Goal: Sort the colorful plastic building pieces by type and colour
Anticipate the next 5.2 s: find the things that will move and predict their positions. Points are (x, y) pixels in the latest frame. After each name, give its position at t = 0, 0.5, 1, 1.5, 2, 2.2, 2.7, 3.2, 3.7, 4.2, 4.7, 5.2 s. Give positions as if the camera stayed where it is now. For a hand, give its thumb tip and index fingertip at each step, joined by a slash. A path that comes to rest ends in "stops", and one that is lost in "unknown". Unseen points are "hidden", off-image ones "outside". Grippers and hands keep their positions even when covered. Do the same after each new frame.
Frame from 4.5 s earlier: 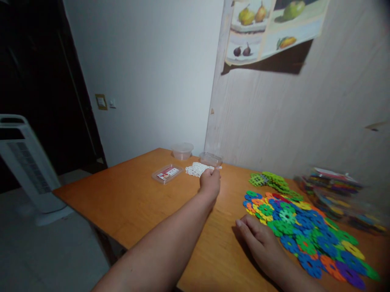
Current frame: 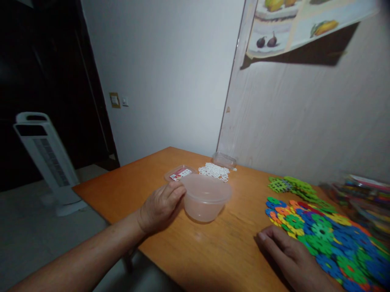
clear round plastic bowl: (205, 201) (204, 205) (205, 204) (207, 203) (207, 204) (208, 204) (205, 203) (205, 205) (206, 203) (208, 195) (206, 194) (200, 193)
clear round plastic lid: (207, 188) (204, 198) (204, 199) (206, 198) (207, 199) (207, 198) (203, 197) (203, 201) (205, 198) (208, 187) (202, 179) (179, 162)
left hand: (180, 200)/(187, 193) (185, 210)/(185, 195) (198, 210)/(188, 186) (199, 210)/(190, 187) (206, 232)/(195, 186) (206, 229)/(195, 185) (191, 190)/(185, 173) (186, 191)/(185, 174) (186, 182)/(187, 172) (207, 215)/(194, 176) (202, 199)/(206, 189) (162, 163)/(167, 164)
right hand: (261, 237)/(262, 251) (251, 214)/(254, 228) (224, 181)/(228, 189) (226, 183)/(228, 190) (226, 193)/(230, 195) (226, 188)/(231, 191) (226, 186)/(226, 189) (227, 196)/(226, 192) (226, 190)/(229, 196) (229, 188)/(230, 188) (220, 195)/(219, 188) (213, 208)/(208, 205)

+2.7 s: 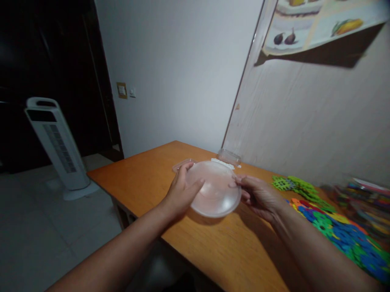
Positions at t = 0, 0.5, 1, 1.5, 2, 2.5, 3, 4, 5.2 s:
clear round plastic bowl: (214, 194) (214, 196) (215, 194) (218, 187) (216, 186) (210, 184) (212, 189) stops
clear round plastic lid: (213, 188) (213, 192) (214, 189) (218, 179) (213, 172) (191, 154) (160, 194) (126, 249) outside
left hand: (202, 181)/(196, 165) (197, 182)/(196, 166) (199, 173)/(197, 165) (218, 204)/(206, 168) (213, 189)/(216, 181) (176, 154)/(180, 156) (131, 182)/(137, 187) (119, 254)/(123, 253) (128, 260)/(127, 263)
right hand: (236, 180)/(235, 182) (236, 189)/(234, 185) (235, 184)/(236, 189) (237, 182)/(238, 181) (230, 187)/(227, 181) (222, 199)/(217, 196) (215, 200)/(211, 190) (143, 264)/(139, 260) (148, 270)/(149, 272)

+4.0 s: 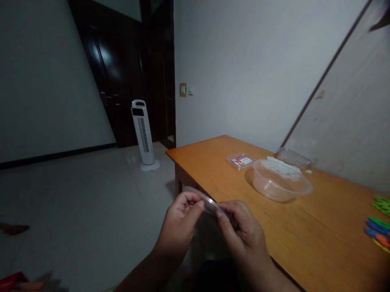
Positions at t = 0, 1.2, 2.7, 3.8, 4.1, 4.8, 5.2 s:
clear round plastic lid: (206, 201) (208, 231) (214, 229) (208, 229) (209, 228) (217, 207) (223, 196)
left hand: (203, 202)/(203, 204) (206, 209)/(205, 211) (203, 211)/(210, 207) (172, 194)/(168, 188) (169, 191)/(169, 187) (175, 187)/(187, 196) (195, 188)/(198, 190)
right hand: (220, 215)/(215, 212) (221, 222)/(218, 225) (222, 217)/(220, 221) (226, 210)/(224, 217) (227, 210)/(225, 217) (228, 230)/(220, 226) (252, 236)/(239, 214)

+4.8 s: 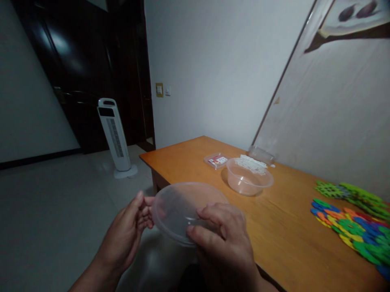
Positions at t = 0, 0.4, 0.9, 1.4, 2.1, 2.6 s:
clear round plastic bowl: (248, 177) (248, 177) (248, 177) (242, 172) (226, 153) (226, 149)
clear round plastic lid: (191, 213) (198, 200) (187, 160) (183, 156) stops
left hand: (145, 197)/(160, 204) (168, 195)/(173, 196) (177, 159)/(176, 163) (174, 156)/(176, 158) stops
right hand: (200, 237)/(190, 234) (225, 237)/(212, 217) (260, 205)/(257, 188) (253, 182)/(250, 181) (234, 162)/(231, 161) (233, 155)/(231, 154)

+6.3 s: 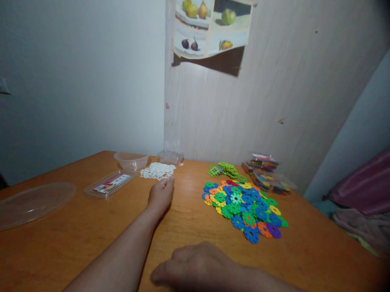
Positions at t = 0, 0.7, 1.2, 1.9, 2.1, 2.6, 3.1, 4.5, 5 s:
green snowflake disc: (233, 209) (233, 209) (232, 209) (205, 233) stops
green snowflake disc: (236, 197) (236, 197) (236, 197) (236, 197) (236, 197) (237, 193) (226, 197) (205, 232) (205, 234)
left hand: (173, 178)/(170, 191) (177, 180)/(172, 193) (177, 180)/(172, 193) (178, 180)/(171, 193) (177, 180)/(172, 193) (178, 181)/(173, 193) (193, 184)/(187, 195) (197, 200)/(195, 200) (196, 200)/(194, 200)
right hand: outside (233, 215)/(237, 208) (233, 215)/(236, 209) (206, 250)/(211, 234) (209, 225)/(214, 220) (232, 197)/(241, 199) (225, 192)/(230, 202) (208, 245)/(206, 230) (227, 196)/(228, 191)

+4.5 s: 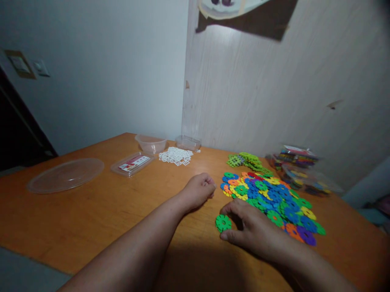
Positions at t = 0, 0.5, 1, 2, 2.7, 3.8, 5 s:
green snowflake disc: (261, 186) (261, 186) (259, 185) (246, 195) (223, 224) stops
purple snowflake disc: hidden hidden hidden hidden (256, 189) (256, 189) (229, 216)
right hand: (226, 235)/(224, 220) (250, 189)/(250, 183) (258, 188)/(256, 176) (242, 199)/(243, 184) (221, 232)/(215, 215) (254, 189)/(256, 182) (235, 222)/(227, 218)

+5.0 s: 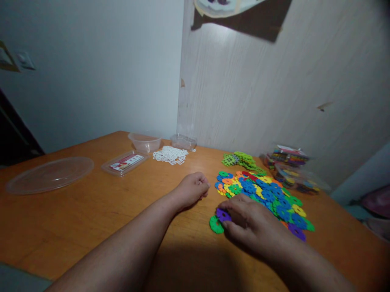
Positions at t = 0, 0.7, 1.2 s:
purple snowflake disc: (223, 215) (227, 206) (227, 206)
green snowflake disc: (235, 189) (231, 189) (231, 197)
right hand: (229, 221)/(221, 218) (233, 194)/(228, 186) (234, 204)/(228, 193)

